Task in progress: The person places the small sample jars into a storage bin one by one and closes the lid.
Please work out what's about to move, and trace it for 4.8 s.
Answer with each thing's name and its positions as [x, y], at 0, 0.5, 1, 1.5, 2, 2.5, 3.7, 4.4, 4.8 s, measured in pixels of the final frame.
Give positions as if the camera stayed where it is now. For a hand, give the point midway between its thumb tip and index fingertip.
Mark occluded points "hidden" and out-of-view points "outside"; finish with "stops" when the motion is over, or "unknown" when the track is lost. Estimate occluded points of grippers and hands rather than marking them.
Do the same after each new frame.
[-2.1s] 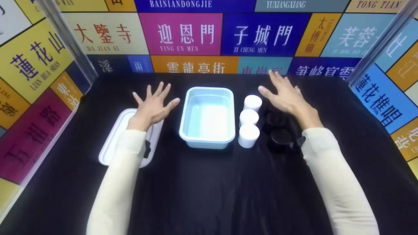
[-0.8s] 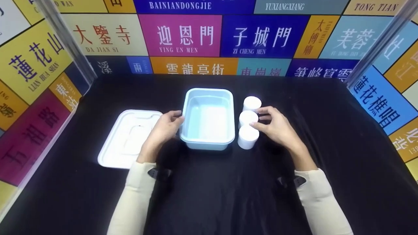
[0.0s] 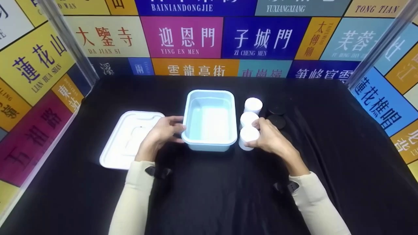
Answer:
small white jar: [248, 138] [251, 132] [245, 118] [230, 107] [214, 117] [205, 125] [200, 132] stops
right hand: [254, 132] [256, 126] [249, 112] [235, 104] [218, 113] [209, 122] [206, 126] [223, 107] [239, 104]

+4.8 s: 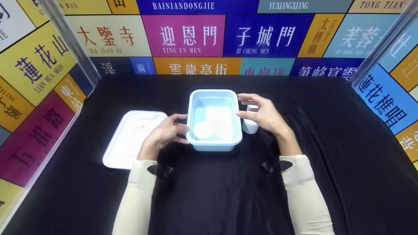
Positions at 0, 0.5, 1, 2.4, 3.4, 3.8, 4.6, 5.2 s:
small white jar: [250, 125] [250, 125] [250, 122] [252, 106] [221, 103] [211, 110] [205, 115] [204, 116]
right hand: [242, 103] [254, 105] [254, 113] [254, 101] [225, 99] [215, 105] [211, 112] [210, 112]

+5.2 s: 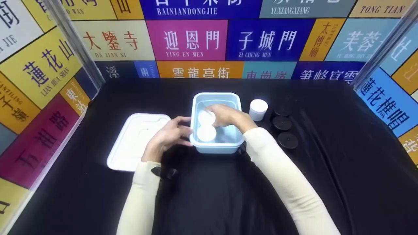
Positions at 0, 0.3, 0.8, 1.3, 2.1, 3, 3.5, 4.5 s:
small white jar: [257, 110] [257, 110] [257, 110] [257, 110] [258, 110] [255, 99] [246, 89] [214, 96]
right hand: [213, 115] [220, 109] [231, 98] [252, 95] [262, 104] [258, 93] [248, 86] [219, 91]

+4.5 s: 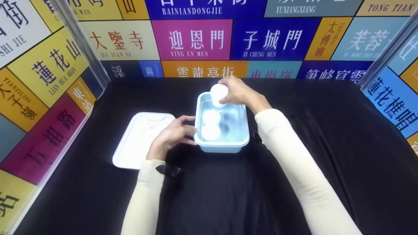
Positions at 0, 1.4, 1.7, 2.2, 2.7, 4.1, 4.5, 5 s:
small white jar: [219, 95] [212, 103] [211, 104] stops
right hand: [223, 91] [220, 101] [219, 102] [223, 106] [222, 104] [259, 102] [277, 114] [293, 130]

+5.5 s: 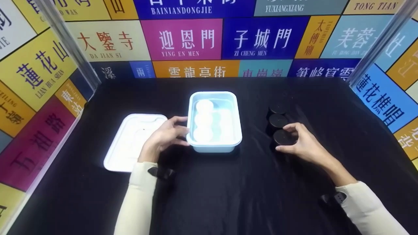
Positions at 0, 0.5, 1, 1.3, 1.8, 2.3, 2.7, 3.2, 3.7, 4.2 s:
small black jar: [283, 140] [278, 137] [264, 129] [252, 124] [232, 120] [225, 125] [224, 130] [222, 133] stops
right hand: [285, 135] [279, 131] [265, 124] [251, 119] [233, 115] [227, 122] [226, 129] [226, 132] [228, 122] [250, 112]

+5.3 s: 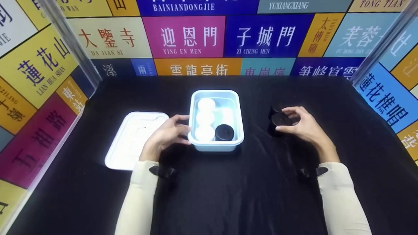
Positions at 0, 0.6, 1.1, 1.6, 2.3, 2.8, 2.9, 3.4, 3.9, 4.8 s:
small black jar: [279, 123] [275, 120] [265, 114] [251, 109] [233, 105] [226, 111] [226, 112] [223, 116] stops
right hand: [283, 117] [278, 116] [268, 109] [255, 104] [236, 100] [231, 107] [230, 109] [228, 114] [228, 114] [260, 99]

